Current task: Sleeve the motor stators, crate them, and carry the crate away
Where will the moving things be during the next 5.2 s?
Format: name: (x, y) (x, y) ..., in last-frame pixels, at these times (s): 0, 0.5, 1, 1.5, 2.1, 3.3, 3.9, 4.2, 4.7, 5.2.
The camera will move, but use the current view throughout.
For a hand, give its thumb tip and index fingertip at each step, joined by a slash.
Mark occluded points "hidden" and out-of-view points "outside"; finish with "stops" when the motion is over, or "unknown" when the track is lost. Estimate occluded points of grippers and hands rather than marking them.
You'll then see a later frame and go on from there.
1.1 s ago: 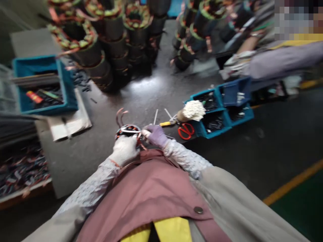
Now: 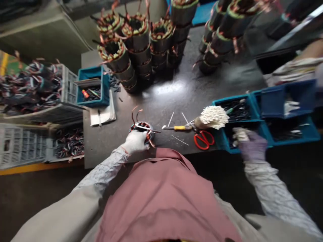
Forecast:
black insulating sleeve: hidden (159, 134) (157, 135) (154, 139) (152, 139) (154, 144) (154, 145) (155, 144) (153, 145) (152, 144)
right hand: (227, 131)/(225, 131) (157, 134)/(159, 136) (157, 136)/(156, 134) (155, 137)/(153, 135) (158, 138)/(155, 136) (155, 138)/(155, 140) (153, 140)/(154, 143) (158, 141)/(156, 136) (150, 135)/(155, 139) (153, 139)/(152, 140)

